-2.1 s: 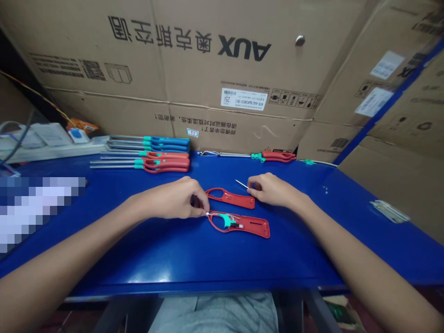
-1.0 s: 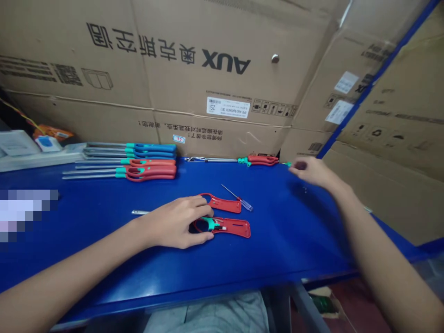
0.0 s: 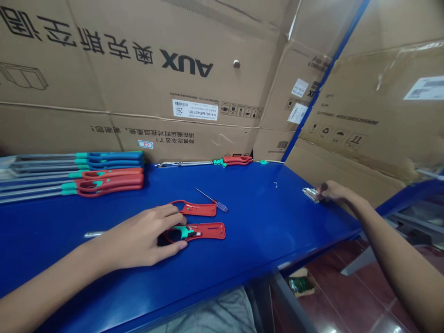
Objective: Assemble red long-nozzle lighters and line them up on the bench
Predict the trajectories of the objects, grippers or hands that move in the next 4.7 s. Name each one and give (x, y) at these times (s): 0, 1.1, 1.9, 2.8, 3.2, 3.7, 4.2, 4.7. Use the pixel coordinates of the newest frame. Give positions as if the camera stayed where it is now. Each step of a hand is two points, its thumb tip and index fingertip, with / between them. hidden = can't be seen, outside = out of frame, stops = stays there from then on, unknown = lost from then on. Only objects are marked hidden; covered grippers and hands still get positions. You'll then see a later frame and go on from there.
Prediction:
clear fuel tank with white valve: hidden (267, 171) (314, 189) (288, 190) (288, 192) (290, 191) (286, 182) (286, 189)
clear fuel tank: (309, 195) hidden (309, 195) (276, 207) stops
clear fuel tank: (312, 194) hidden (313, 193) (283, 200) (283, 200) (284, 198) (282, 206) (283, 202)

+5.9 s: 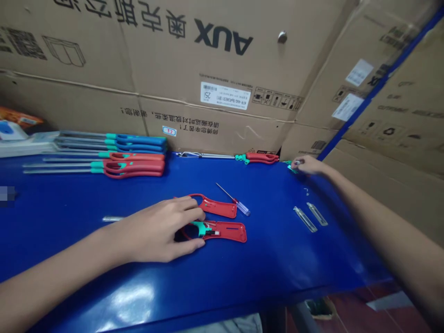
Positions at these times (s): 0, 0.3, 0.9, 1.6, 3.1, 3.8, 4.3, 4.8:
open red lighter body with green trigger and long nozzle: (201, 228) (201, 228) (200, 229) (195, 233) (193, 236) (191, 239) stops
clear fuel tank with white valve: (300, 163) (273, 159) (259, 167) (229, 215) (227, 213) (216, 220) stops
small green plastic part: (292, 168) (261, 166) (265, 170) (270, 174) stops
left hand: (201, 239)/(202, 228) (202, 241)/(198, 228) (200, 242)/(198, 228) (205, 243)/(209, 232) (197, 226)/(197, 229) stops
right hand: (293, 168)/(291, 169) (266, 168)/(265, 169) (251, 175)/(248, 170) (224, 224)/(213, 223) (220, 220)/(219, 212) (211, 226)/(211, 222) (210, 225)/(212, 224) (212, 226)/(212, 225)

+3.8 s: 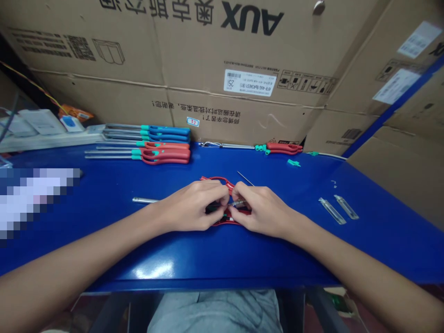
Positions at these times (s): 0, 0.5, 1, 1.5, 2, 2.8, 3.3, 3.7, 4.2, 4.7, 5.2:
right hand: (234, 208)/(235, 204) (234, 208)/(237, 206) (236, 209)/(237, 207) (236, 208)/(238, 208) (236, 208)/(242, 212) (236, 207)/(242, 212) (235, 208)/(243, 213) (237, 209)/(242, 211) (239, 210)/(238, 205) stops

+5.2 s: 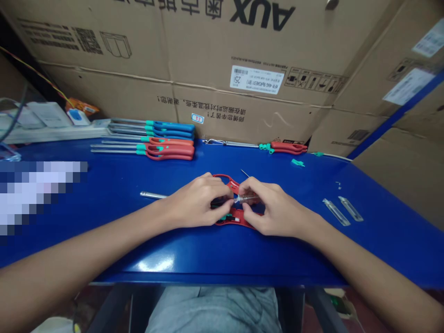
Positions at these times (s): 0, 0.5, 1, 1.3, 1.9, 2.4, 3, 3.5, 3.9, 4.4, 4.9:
clear fuel tank with white valve: (248, 198) (247, 198) (245, 199) (245, 199) (245, 199) (245, 198) (246, 196) (246, 197) (246, 199) (246, 196) (250, 208)
left hand: (232, 202)/(229, 206) (230, 202)/(227, 208) (228, 201)/(226, 208) (230, 202)/(225, 210) (229, 200)/(227, 208) (229, 198)/(228, 207) (229, 197)/(229, 206) (231, 198)/(230, 206) (231, 200)/(228, 208) (229, 202)/(227, 205) (225, 224)/(222, 209)
right hand: (246, 208)/(241, 200) (247, 204)/(237, 204) (246, 201)/(233, 201) (245, 201)/(232, 200) (244, 199)/(232, 199) (245, 199)/(235, 203) (246, 197)/(236, 199) (244, 199)/(233, 199) (241, 202)/(232, 201) (243, 203)/(233, 198) (244, 211)/(237, 212)

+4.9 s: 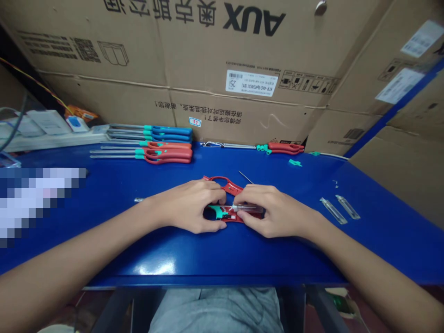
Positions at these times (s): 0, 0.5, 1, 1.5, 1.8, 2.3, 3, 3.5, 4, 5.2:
left hand: (224, 225)/(221, 211) (225, 224)/(221, 209) (226, 224)/(222, 210) (227, 225)/(224, 209) (229, 224)/(228, 214) (230, 222)/(231, 216) (231, 223)/(230, 217) (230, 222)/(228, 218) (231, 222)/(229, 217) (224, 225)/(224, 210)
right hand: (242, 211)/(236, 212) (244, 212)/(237, 214) (242, 213)/(236, 214) (246, 213)/(241, 213) (245, 213)/(242, 215) (254, 215)/(254, 214) (253, 213)/(252, 217) (250, 209)/(250, 214) (253, 205)/(252, 211) (253, 197)/(251, 196)

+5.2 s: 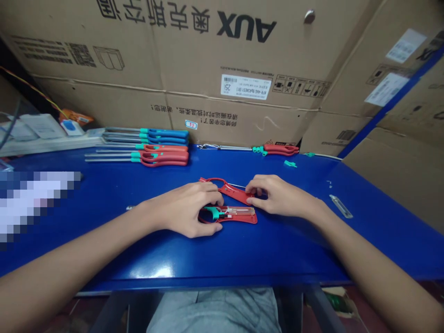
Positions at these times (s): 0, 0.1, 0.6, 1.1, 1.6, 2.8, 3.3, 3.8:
left hand: (220, 227)/(220, 212) (219, 225)/(220, 211) (221, 228)/(222, 211) (221, 229)/(222, 211) (223, 230)/(223, 209) (224, 223)/(226, 209) (223, 222)/(224, 212) (198, 220)/(203, 204)
right hand: (248, 198)/(247, 197) (248, 199)/(247, 198) (245, 213)/(250, 208) (245, 213)/(252, 212) (247, 213)/(254, 212) (249, 216)/(253, 215) (249, 209)/(250, 215) (250, 202)/(250, 198)

